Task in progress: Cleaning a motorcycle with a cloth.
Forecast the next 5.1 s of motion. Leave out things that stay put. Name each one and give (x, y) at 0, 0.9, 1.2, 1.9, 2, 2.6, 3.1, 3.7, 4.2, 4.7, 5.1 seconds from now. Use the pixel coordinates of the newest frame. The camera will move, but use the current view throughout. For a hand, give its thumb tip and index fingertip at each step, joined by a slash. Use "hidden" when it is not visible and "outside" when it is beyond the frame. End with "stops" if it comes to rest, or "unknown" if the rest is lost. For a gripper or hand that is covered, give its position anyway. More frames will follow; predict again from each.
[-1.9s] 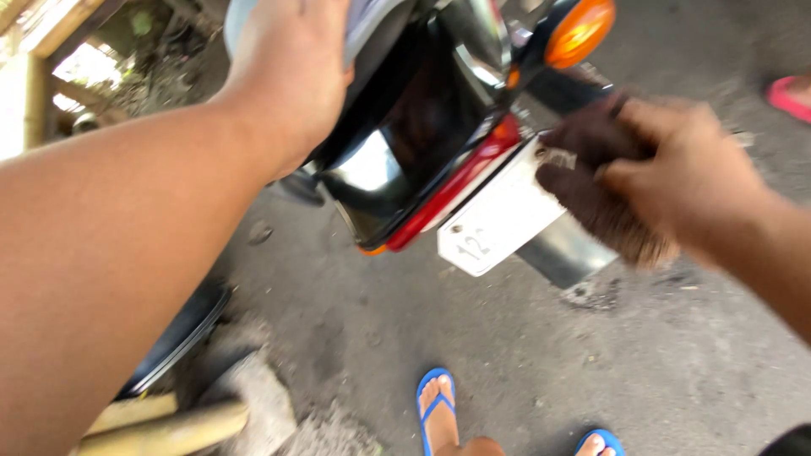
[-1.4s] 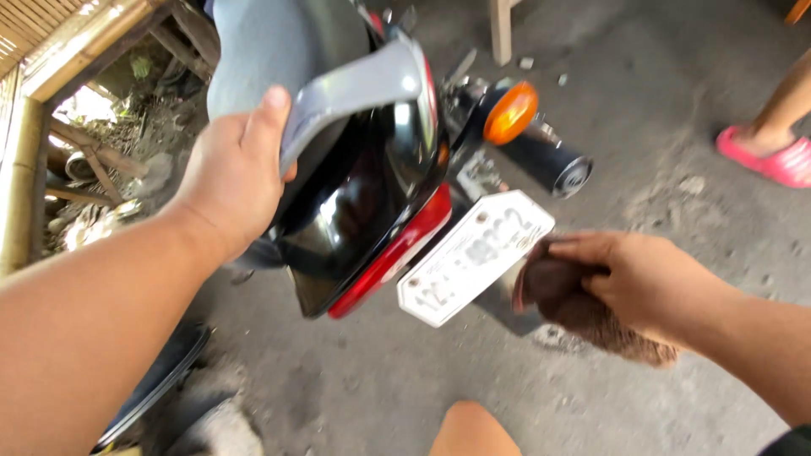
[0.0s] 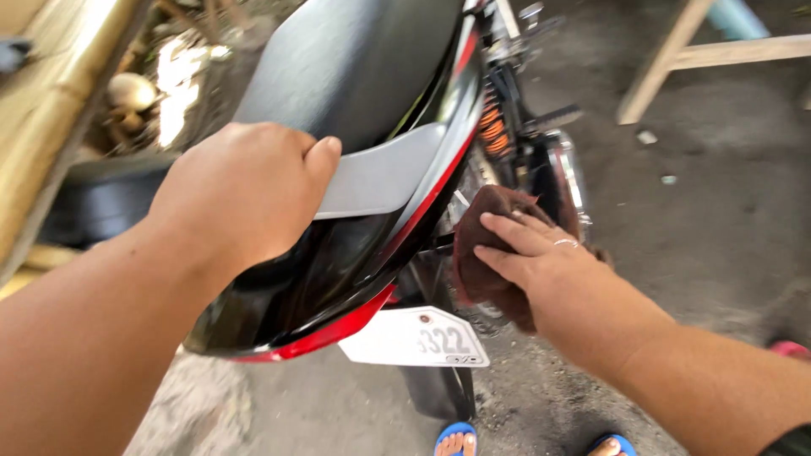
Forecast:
brown cloth: (497, 253) (505, 254) (509, 233) (524, 250) (527, 252) (455, 254) (334, 295) (359, 272) (381, 251) (333, 283) (444, 258)
left hand: (327, 145)/(310, 183) (341, 135)/(316, 180) (351, 133)/(327, 180) (341, 128)/(323, 181) (339, 128)/(324, 175) (337, 123)/(310, 159) (328, 127)/(304, 157) (334, 130)/(314, 165) (330, 126)/(309, 169) (326, 127)/(308, 169) (325, 128)/(310, 176)
right hand: (527, 315)/(480, 251) (514, 296)/(487, 231) (497, 286)/(470, 234) (475, 230)/(465, 220) (494, 226)/(483, 215) (471, 225)/(458, 204) (382, 397)/(385, 292) (340, 359)/(362, 279) (392, 384)/(400, 313) (392, 389)/(393, 311) (467, 245)/(429, 202)

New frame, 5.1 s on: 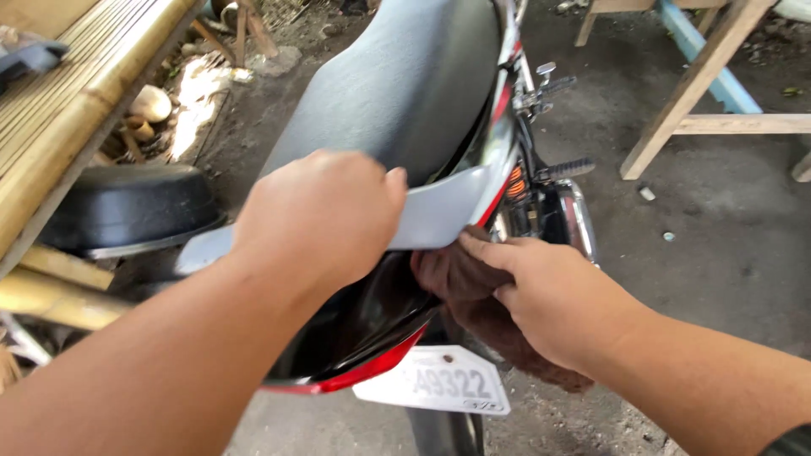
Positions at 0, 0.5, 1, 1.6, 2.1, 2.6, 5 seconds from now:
brown cloth: (479, 301) (558, 223) (483, 153) (485, 149) (494, 127) (518, 122) (531, 64)
left hand: (396, 176)/(369, 215) (375, 172)/(353, 197) (356, 157)/(341, 187) (367, 149)/(355, 189) (357, 174)/(332, 179) (404, 158)/(330, 167) unknown
right hand: (504, 291)/(466, 245) (561, 202)/(523, 196) (512, 163)/(466, 146) (482, 155)/(468, 167) (485, 119)/(489, 137) (505, 109)/(511, 150) (527, 42)/(508, 54)

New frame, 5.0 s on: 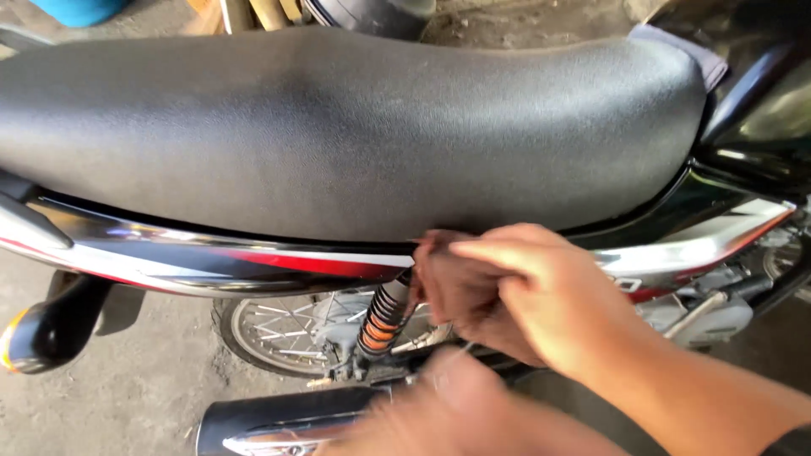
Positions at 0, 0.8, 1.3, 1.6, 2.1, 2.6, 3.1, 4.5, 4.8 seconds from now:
brown cloth: (463, 291) (502, 223) (493, 210) (547, 204) (539, 196) (396, 241) (153, 221) (132, 251) (350, 274)
right hand: (521, 279)/(471, 247) (497, 251)/(512, 232) (503, 200)/(504, 198) (560, 200)/(558, 196) (548, 185)/(516, 182) (404, 252)/(376, 235) (346, 202)/(258, 111) (331, 186)/(235, 113) (334, 188)/(238, 108)

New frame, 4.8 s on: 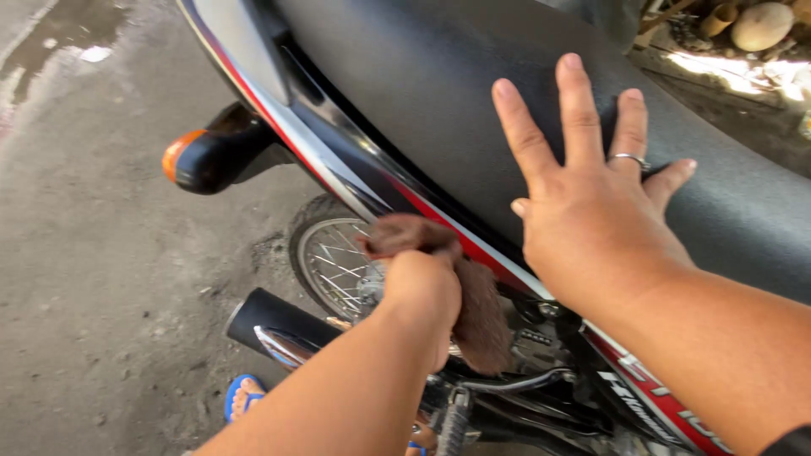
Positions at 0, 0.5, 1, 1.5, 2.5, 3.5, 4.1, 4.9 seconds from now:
brown cloth: (454, 276) (73, 127) (233, 208) (152, 184) outside (182, 7) outside outside
left hand: (448, 239)/(432, 233) (150, 182)/(52, 112) (257, 169)/(252, 164) (190, 130)/(213, 168) outside (221, 79)/(200, 6) (205, 18)/outside outside
right hand: (519, 204)/(495, 86) (451, 152)/(453, 40) (377, 99)/(419, 10) (394, 90)/(429, 14) (435, 47)/(456, 33) (448, 39)/(467, 27) (438, 35)/(458, 17) (422, 42)/(452, 18)

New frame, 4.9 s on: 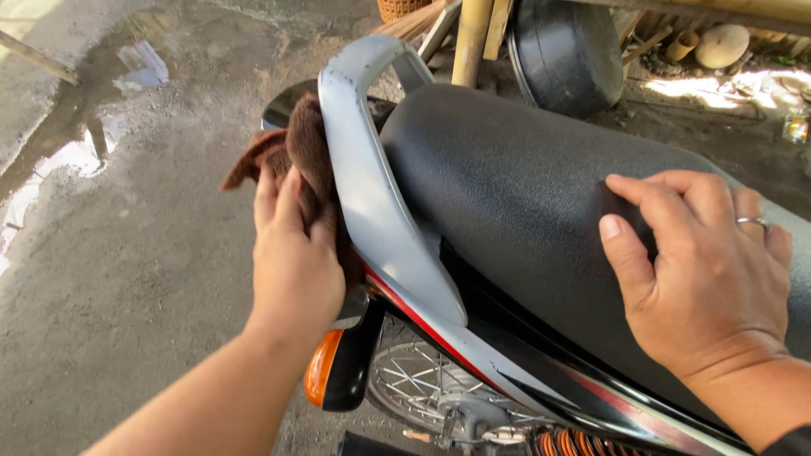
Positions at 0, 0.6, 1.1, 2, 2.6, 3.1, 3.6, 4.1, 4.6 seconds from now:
brown cloth: (294, 158) (281, 122) (399, 137) (394, 97) (394, 92) (499, 215) (562, 173) (500, 159) (501, 131)
left hand: (319, 203)/(300, 155) (285, 158)/(278, 136) (393, 195)/(376, 107) (406, 91)/(393, 84) (390, 88)/(373, 57) (537, 320)/(562, 197) (718, 280)/(697, 188) (531, 192)/(542, 175) (566, 165)/(549, 132)
right hand: (605, 230)/(621, 196) (605, 227)/(618, 194) (621, 271)/(626, 196) (545, 319)/(561, 181) (546, 313)/(553, 172) (689, 249)/(662, 179) (676, 243)/(649, 171) (560, 319)/(658, 174) (552, 330)/(643, 178)

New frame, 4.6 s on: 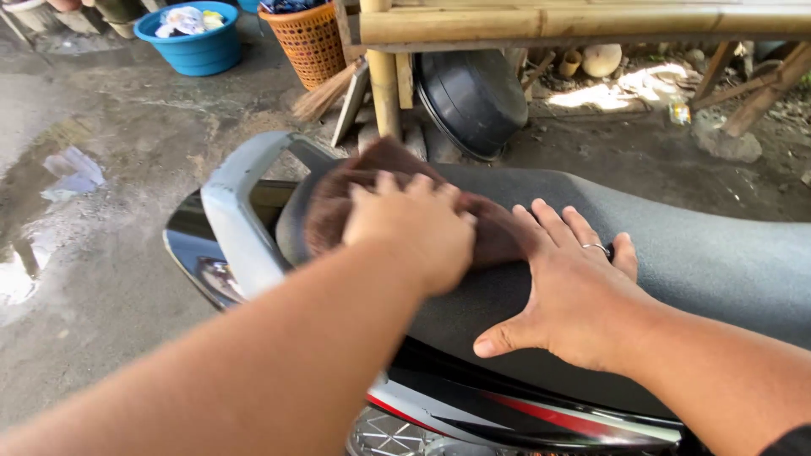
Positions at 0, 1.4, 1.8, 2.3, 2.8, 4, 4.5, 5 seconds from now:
brown cloth: (399, 203) (344, 209) (426, 211) (438, 230) (723, 146) (666, 202) (696, 198) (457, 321)
left hand: (454, 220)/(439, 191) (376, 216)/(379, 204) (430, 219)/(442, 214) (498, 232)/(481, 224) (580, 132)/(555, 145) (588, 238)/(532, 178) (560, 324)/(570, 226) (468, 309)/(437, 286)
right hand: (485, 356)/(518, 210) (507, 361)/(549, 223) (500, 363)/(542, 230) (514, 355)/(545, 230) (689, 182)/(670, 138) (645, 247)/(625, 206) (675, 229)/(663, 197) (446, 277)/(426, 245)

